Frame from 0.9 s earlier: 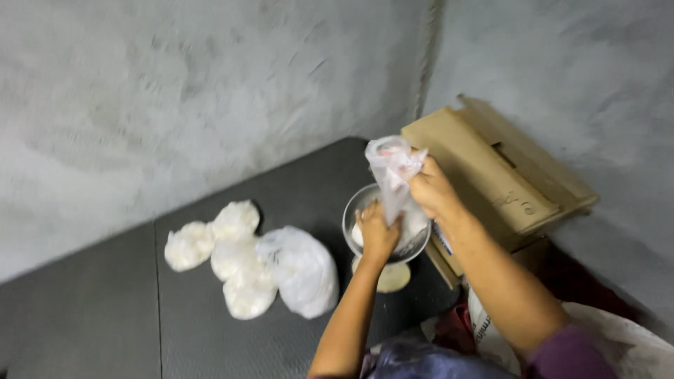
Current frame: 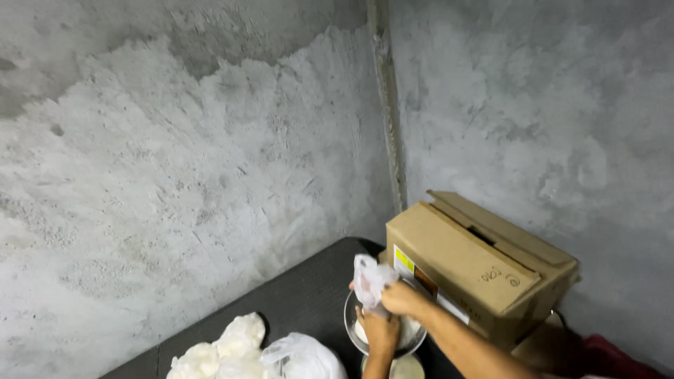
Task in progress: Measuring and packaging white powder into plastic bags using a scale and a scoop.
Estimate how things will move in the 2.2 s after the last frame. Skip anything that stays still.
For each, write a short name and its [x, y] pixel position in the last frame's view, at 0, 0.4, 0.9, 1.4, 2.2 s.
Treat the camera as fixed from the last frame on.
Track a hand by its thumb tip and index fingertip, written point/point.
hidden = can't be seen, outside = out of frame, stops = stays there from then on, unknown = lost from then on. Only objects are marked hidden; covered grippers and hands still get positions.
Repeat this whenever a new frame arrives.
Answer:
clear plastic bag of white powder: [377, 300] [365, 286] [386, 313] [366, 295] [400, 315]
left hand: [400, 314]/[384, 297] [377, 291]/[382, 291] [390, 295]/[394, 291] [384, 293]/[381, 279] [388, 298]/[386, 295]
right hand: [365, 289]/[354, 288] [392, 262]/[397, 212] [385, 300]/[381, 264] [340, 282]/[329, 247] [389, 296]/[395, 302]

